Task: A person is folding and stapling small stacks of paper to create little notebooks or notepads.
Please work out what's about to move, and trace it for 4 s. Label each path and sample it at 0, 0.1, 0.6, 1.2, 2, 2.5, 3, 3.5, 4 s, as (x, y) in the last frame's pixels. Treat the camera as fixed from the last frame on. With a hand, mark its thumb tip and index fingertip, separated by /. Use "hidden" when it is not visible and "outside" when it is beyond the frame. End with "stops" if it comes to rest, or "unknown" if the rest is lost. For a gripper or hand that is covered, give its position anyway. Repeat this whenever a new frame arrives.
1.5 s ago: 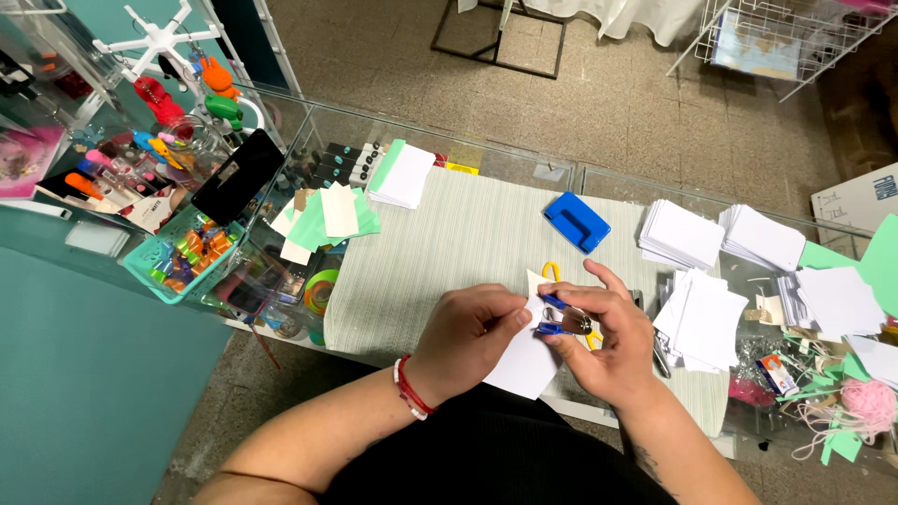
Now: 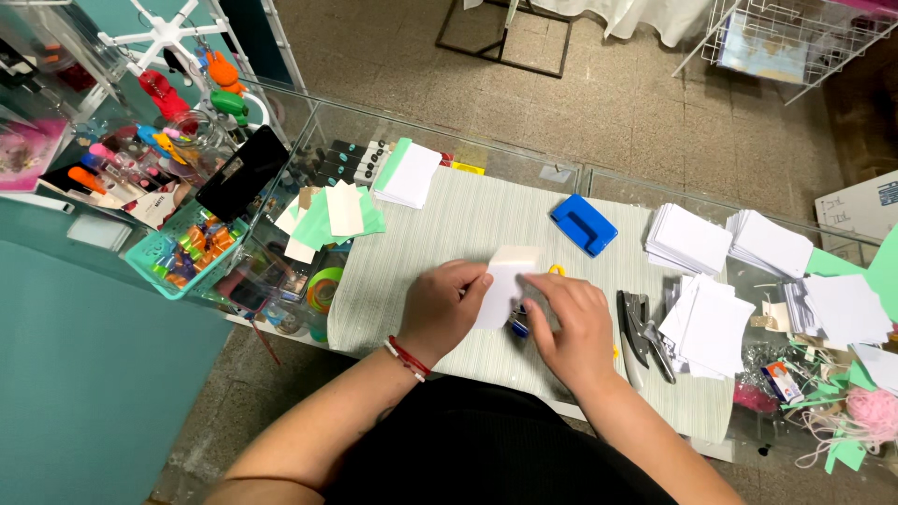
cream paper strip: (516, 257) (515, 263) (523, 282) (527, 284) (517, 283) (508, 283) (454, 251) (429, 236) (502, 293)
white notepad sheets: (501, 295) (504, 301) (508, 313) (510, 324) (498, 337) (497, 338) (504, 330) (496, 325) (506, 331)
left hand: (487, 272)/(479, 297) (496, 283)/(495, 300) (502, 296)/(515, 296) (504, 296)/(514, 298) (489, 282)/(497, 291) (501, 292)/(500, 297) (444, 249)/(451, 259) (426, 251)/(429, 248) (505, 298)/(499, 298)
right hand: (526, 301)/(525, 279) (520, 298)/(521, 268) (518, 307)/(529, 305) (522, 309)/(524, 311) (519, 307)/(514, 308) (518, 307)/(513, 309) (533, 305)/(525, 300) (516, 298)/(510, 293) (523, 293)/(518, 292)

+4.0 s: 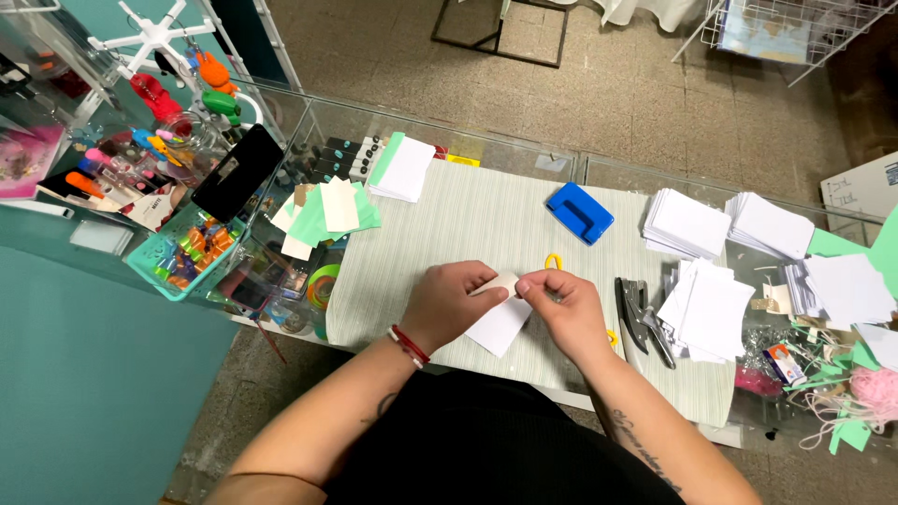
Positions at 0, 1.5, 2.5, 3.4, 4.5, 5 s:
cream paper strip: (498, 285) (520, 312) (561, 314) (618, 323) (666, 352) (630, 363)
left hand: (501, 289)/(495, 290) (543, 306)/(531, 313) (581, 315)/(570, 325) (640, 323)/(641, 326) (698, 362)/(697, 356) (662, 368)/(664, 351)
right hand: (519, 284)/(515, 284) (535, 308)/(535, 310) (579, 315)/(581, 322) (634, 328)/(638, 325) (696, 367)/(687, 358) (657, 363)/(648, 361)

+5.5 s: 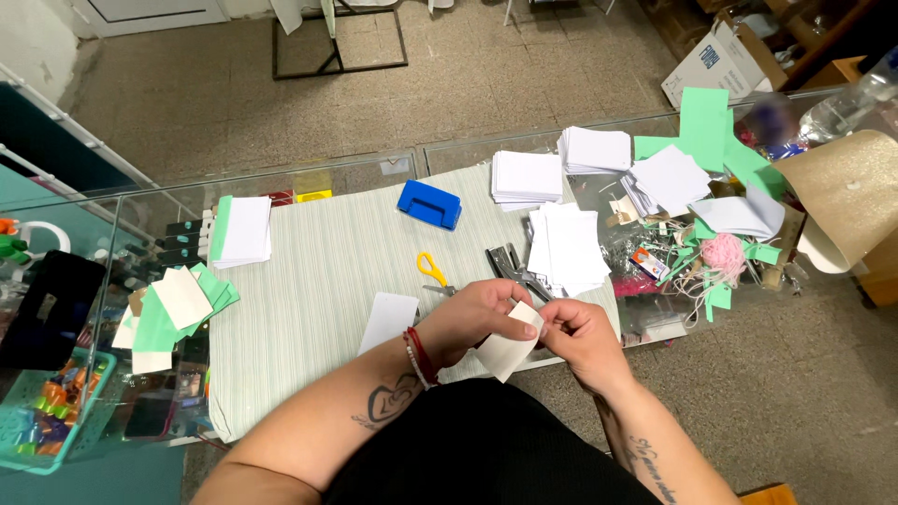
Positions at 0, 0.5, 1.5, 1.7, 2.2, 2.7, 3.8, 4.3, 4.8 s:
cream paper strip: (509, 341) (512, 324) (505, 289) (509, 281) (509, 278) (506, 281) (518, 299) (410, 254) (151, 301)
left hand: (533, 333)/(537, 311) (531, 318)/(534, 300) (502, 280)/(510, 264) (509, 284)/(504, 248) (512, 285)/(502, 245) (524, 295)/(518, 280) (547, 302)/(544, 303) (419, 256)/(430, 239) (169, 300)/(135, 288)
right hand: (532, 329)/(533, 327) (538, 316)/(533, 318) (638, 264)/(636, 279) (617, 272)/(632, 239) (533, 309)/(529, 309) (541, 308)/(544, 293) (548, 307)/(552, 312) (644, 256)/(642, 219) (400, 309)/(407, 292)

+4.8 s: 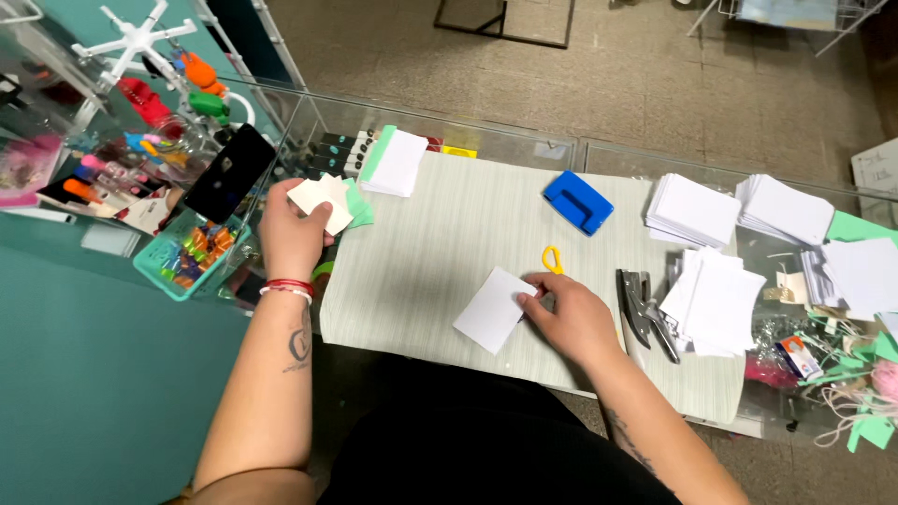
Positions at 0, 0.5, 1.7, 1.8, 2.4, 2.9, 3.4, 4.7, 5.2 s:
white notepad sheets: (495, 310) (479, 295) (498, 263) (495, 262) (486, 286) (481, 289) (470, 291) (454, 283) (433, 272)
left hand: (324, 206)/(301, 185) (458, 252)/(459, 249) (513, 285)/(518, 273) (516, 285)/(521, 270) (520, 297)/(520, 271) (518, 305)/(510, 269) (497, 281)/(500, 287) (478, 274)/(482, 282) (461, 262)/(457, 267)
right hand: (520, 298)/(528, 283) (520, 288)/(518, 284) (523, 275)/(530, 273) (526, 278)/(531, 267) (538, 284)/(538, 264) (532, 284)/(532, 268) (521, 278)/(520, 274) (502, 276)/(507, 259) (489, 273)/(486, 268)

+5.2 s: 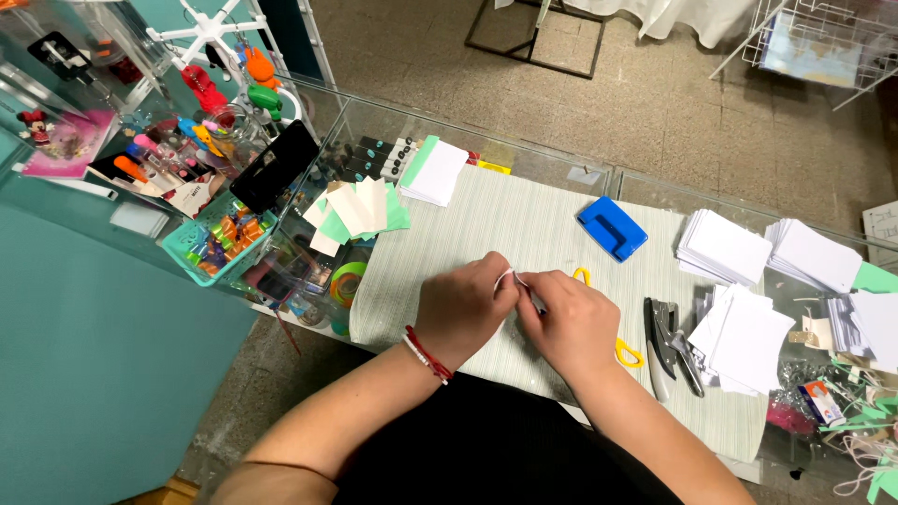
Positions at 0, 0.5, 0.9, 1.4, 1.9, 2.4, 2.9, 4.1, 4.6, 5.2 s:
white notepad sheets: (507, 279) (515, 290) (511, 256) (508, 245) (518, 239) (495, 223) (487, 249) (501, 315) (498, 330) (482, 331)
white paper sheets: hidden hidden (527, 311) (522, 314) (528, 323) (492, 310) (498, 325) stops
left hand: (503, 275)/(499, 279) (501, 286)/(496, 296) (501, 267)/(500, 282) (516, 266)/(514, 271) (529, 270)/(528, 276) (466, 213)/(473, 207) (458, 232)/(463, 227) (486, 265)/(491, 262) (490, 280)/(493, 286) (495, 290)/(499, 297)
right hand: (526, 288)/(524, 283) (525, 298)/(528, 296) (522, 279)/(524, 282) (532, 274)/(533, 282) (546, 274)/(539, 282) (498, 280)/(494, 280) (552, 248)/(533, 222) (521, 264)/(506, 263) (497, 287)/(504, 284) (501, 283)/(500, 273)

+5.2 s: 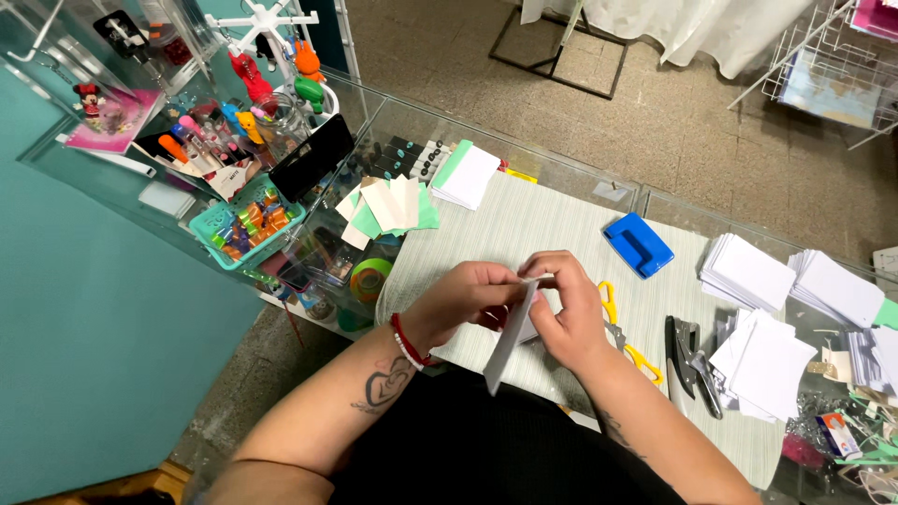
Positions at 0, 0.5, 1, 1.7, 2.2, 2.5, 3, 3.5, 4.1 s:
white notepad sheets: (511, 334) (491, 298) (496, 315) (503, 311) (498, 320) (500, 322) (513, 323) (529, 310) (500, 294)
left hand: (526, 294)/(528, 303) (518, 291)/(514, 285) (519, 293)/(520, 291) (527, 286)/(521, 292) (519, 294)/(510, 305) (520, 284)/(517, 293) (526, 284)/(524, 286) (532, 286)/(536, 282) (494, 261)/(487, 249)
right hand: (533, 288)/(533, 279) (531, 283)/(524, 287) (534, 288)/(529, 290) (543, 284)/(539, 285) (533, 284)/(540, 293) (538, 286)/(543, 297) (553, 283)/(551, 292) (556, 286)/(549, 286) (552, 311)/(552, 315)

